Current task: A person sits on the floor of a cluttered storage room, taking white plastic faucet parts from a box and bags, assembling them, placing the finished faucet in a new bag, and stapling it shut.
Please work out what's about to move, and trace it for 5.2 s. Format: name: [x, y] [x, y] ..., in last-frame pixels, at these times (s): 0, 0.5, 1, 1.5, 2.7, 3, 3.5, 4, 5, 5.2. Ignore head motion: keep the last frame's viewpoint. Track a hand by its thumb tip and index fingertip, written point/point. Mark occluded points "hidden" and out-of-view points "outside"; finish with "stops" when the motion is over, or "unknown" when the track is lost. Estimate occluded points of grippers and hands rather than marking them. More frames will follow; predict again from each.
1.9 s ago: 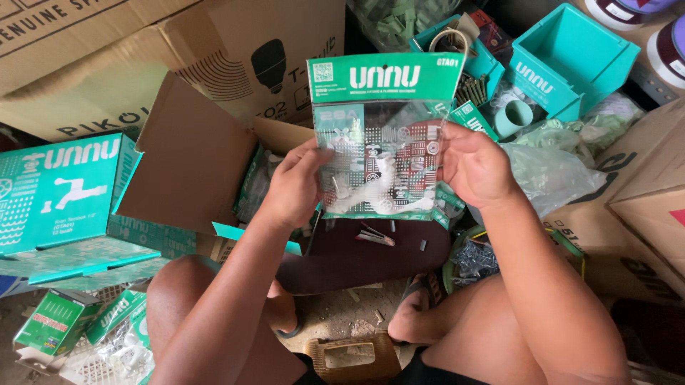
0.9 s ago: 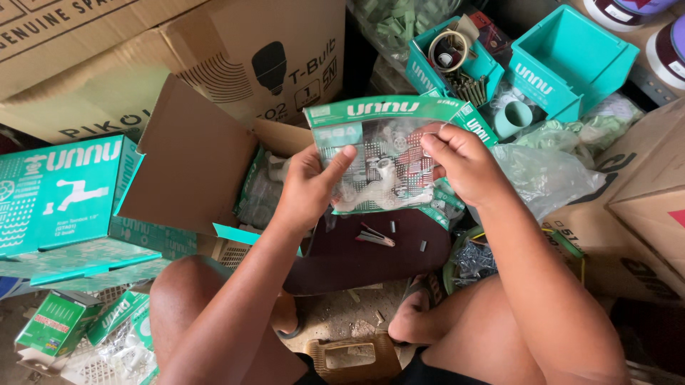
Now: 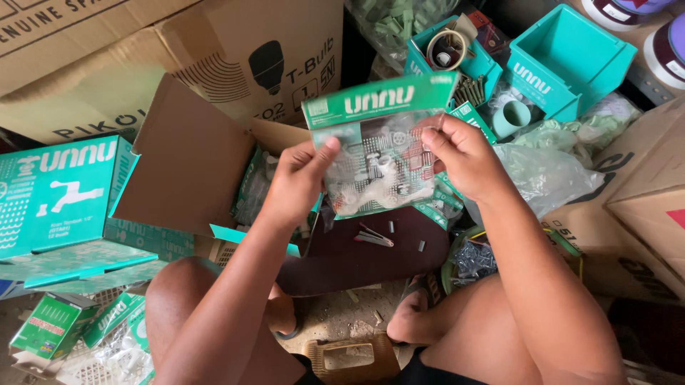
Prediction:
packaged white faucet in green UNNU bag: [380, 150] [456, 126] [437, 127] stops
small clear zip bag: hidden [338, 201] [338, 201] [338, 201] [338, 201] [338, 201] [338, 201] [338, 201] [342, 159] [342, 171]
left hand: [333, 146]/[339, 164] [302, 130]/[313, 130] [296, 130]/[309, 130] [291, 124]/[302, 124] [311, 175]/[310, 167] [317, 174]/[314, 164] [314, 170]/[310, 160] [316, 172]/[311, 161] [333, 160]/[320, 159] [338, 154]/[344, 153]
right hand: [426, 132]/[419, 128] [488, 109]/[485, 107] [462, 124]/[473, 104] [369, 194]/[365, 180] [362, 190]/[355, 174] [371, 172]/[367, 169] [383, 180]/[382, 175] [371, 183]/[374, 181] [348, 165]/[349, 166] [343, 179]/[352, 180]

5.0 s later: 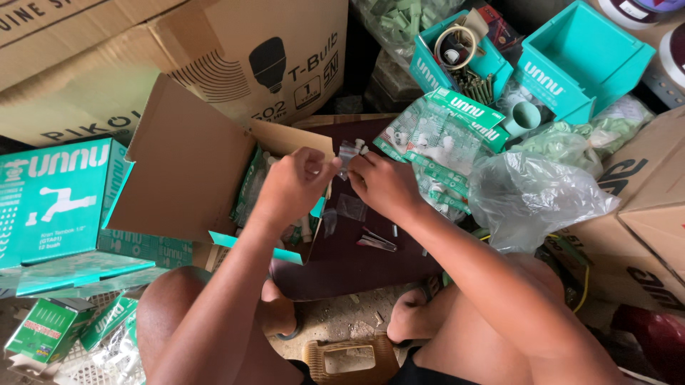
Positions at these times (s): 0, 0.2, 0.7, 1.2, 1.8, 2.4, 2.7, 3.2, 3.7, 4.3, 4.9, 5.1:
small clear zip bag: [347, 164] [347, 178] [351, 162] [350, 164] [358, 179] [360, 183] [364, 187] [364, 181] [365, 189] [363, 183] [364, 186] [367, 191]
small white plastic fitting: hidden hidden [385, 174] [386, 165] [384, 160] [372, 170] [370, 173] [367, 184] [366, 192] [360, 193] [362, 193] [364, 200]
left hand: [338, 165]/[323, 163] [343, 159]/[349, 158] [368, 162]/[360, 146] [341, 154]/[348, 168] [362, 171]/[363, 165] [369, 181]/[364, 175] [370, 174]/[372, 181] [376, 177]/[376, 173] [376, 204]/[375, 184] [363, 174]/[364, 172] [358, 176]/[357, 176] [364, 178]/[364, 178]
right hand: [353, 169]/[353, 170] [348, 185]/[357, 187] [363, 175]/[364, 175] [380, 176]/[380, 155] [384, 169]/[384, 146] [378, 175]/[374, 157] [377, 175]/[368, 161] [371, 192]/[371, 185] [380, 190]/[378, 189] [380, 178]/[375, 156] [381, 181]/[379, 182] [374, 186]/[376, 186]

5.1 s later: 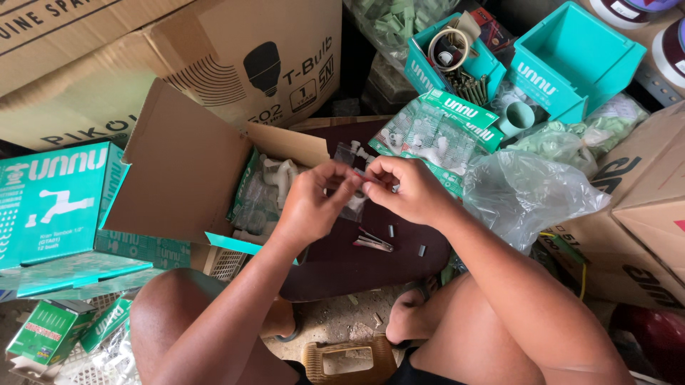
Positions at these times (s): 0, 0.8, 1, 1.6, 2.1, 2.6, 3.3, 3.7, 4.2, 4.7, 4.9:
small clear zip bag: [358, 190] [358, 183] [365, 195] hidden hidden [378, 212] stops
small clear zip bag: [327, 224] [327, 224] [327, 224] [327, 224] [323, 231] [350, 151] [359, 177] [368, 166] [358, 174] [349, 149] [347, 147]
small white plastic fitting: [355, 200] [358, 188] [367, 198] hidden hidden [383, 213] stops
left hand: [356, 179]/[357, 179] [348, 170]/[349, 174] [335, 164]/[333, 155] [322, 157]/[326, 153] [315, 155]/[320, 156] [338, 161]/[334, 158] [346, 180]/[347, 178] [342, 168]/[345, 169] [341, 176]/[339, 174] [333, 161]/[336, 162] [330, 163]/[329, 162]
right hand: [367, 186]/[369, 186] [376, 172]/[377, 176] [375, 187]/[378, 186] [350, 214]/[349, 204] [343, 223]/[344, 223] [373, 154]/[373, 156] [358, 172]/[358, 169] [369, 156]/[368, 155] [364, 163]/[363, 151] [370, 150]/[363, 146] [366, 160]/[366, 161]

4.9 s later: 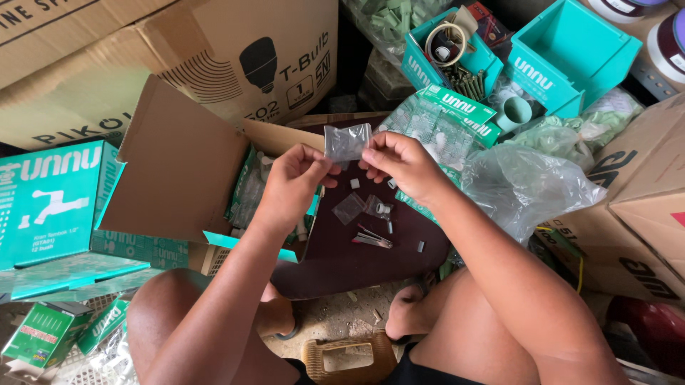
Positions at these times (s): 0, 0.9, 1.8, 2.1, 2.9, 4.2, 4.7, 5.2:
small clear zip bag: [348, 142] [333, 181] [334, 180] [338, 182] [341, 184] [349, 184] [348, 185] [350, 179]
small white plastic fitting: [367, 164] [367, 164] [367, 169] [365, 168] [354, 162] [350, 177] [347, 186] [348, 184]
left hand: [329, 159]/[328, 159] [332, 164]/[340, 178] [336, 165]/[340, 178] [340, 171]/[341, 178] [341, 171]/[346, 175] [349, 165]/[354, 173] [353, 165]/[361, 167] [360, 175]/[362, 170]
right hand: [365, 156]/[365, 157] [378, 163]/[377, 159] [376, 169]/[368, 166] [366, 179]/[365, 173] [363, 166]/[360, 150] [354, 184]/[352, 170] [359, 182]/[356, 181] [362, 180]/[360, 176]

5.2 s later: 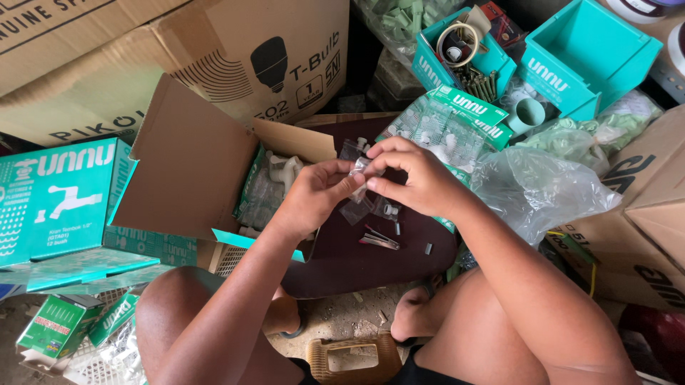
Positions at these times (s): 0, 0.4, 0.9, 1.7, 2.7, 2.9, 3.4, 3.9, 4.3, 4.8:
small clear zip bag: [359, 179] [358, 175] [358, 175] [372, 186] [394, 184] stops
small clear zip bag: [350, 150] [350, 150] [350, 150] [350, 150] [350, 150] [350, 150] [350, 150] [342, 161] [344, 171] [391, 195]
small white plastic fitting: [359, 185] [356, 185] [357, 180] [374, 190] hidden hidden hidden hidden hidden hidden
small white plastic fitting: [363, 145] [363, 145] [363, 145] [363, 145] [363, 145] [363, 145] hidden hidden hidden [387, 159]
left hand: [369, 175]/[371, 170] [357, 167]/[361, 169] [354, 164]/[356, 158] [362, 164]/[366, 167] [322, 145]/[329, 149] [318, 143]/[326, 150] [310, 144]/[319, 151] [317, 146]/[322, 150] [365, 170]/[353, 154] [361, 158]/[372, 168]
right hand: [370, 181]/[369, 176] [372, 175]/[372, 172] [375, 167]/[374, 164] [377, 167]/[375, 167] [395, 171]/[398, 170] [374, 161]/[374, 147] [361, 151]/[358, 146] [353, 160]/[355, 152] [362, 180]/[367, 167] [388, 171]/[383, 162]

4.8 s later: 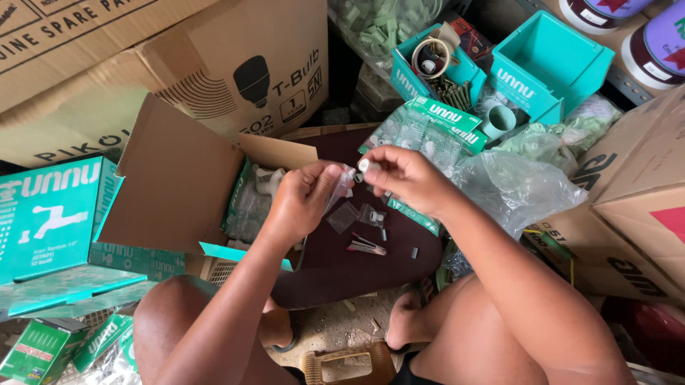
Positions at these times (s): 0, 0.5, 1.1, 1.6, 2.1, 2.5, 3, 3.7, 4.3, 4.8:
small clear zip bag: [341, 185] [331, 190] [322, 198] [330, 199] [335, 212] [334, 211] [342, 211] [338, 202] [341, 194] [340, 195]
small white plastic fitting: [365, 166] [369, 160] [368, 160] [356, 174] [349, 186] [345, 190] [347, 195] [342, 204] [341, 195] [344, 195]
left hand: [339, 165]/[351, 174] [351, 182]/[349, 176] [336, 175]/[344, 197] [342, 183]/[342, 204] [356, 195]/[349, 204] [356, 185]/[358, 202] [361, 199]/[365, 189] [357, 185]/[355, 175] [346, 176]/[345, 169] [344, 176]/[343, 173]
right hand: [366, 177]/[361, 168] [370, 168]/[363, 157] [377, 167]/[359, 147] [362, 184]/[356, 161] [362, 191]/[357, 181] [356, 196]/[355, 187] [362, 196]/[355, 195] [362, 190]/[357, 187] [363, 183]/[361, 167] [366, 183]/[364, 180]

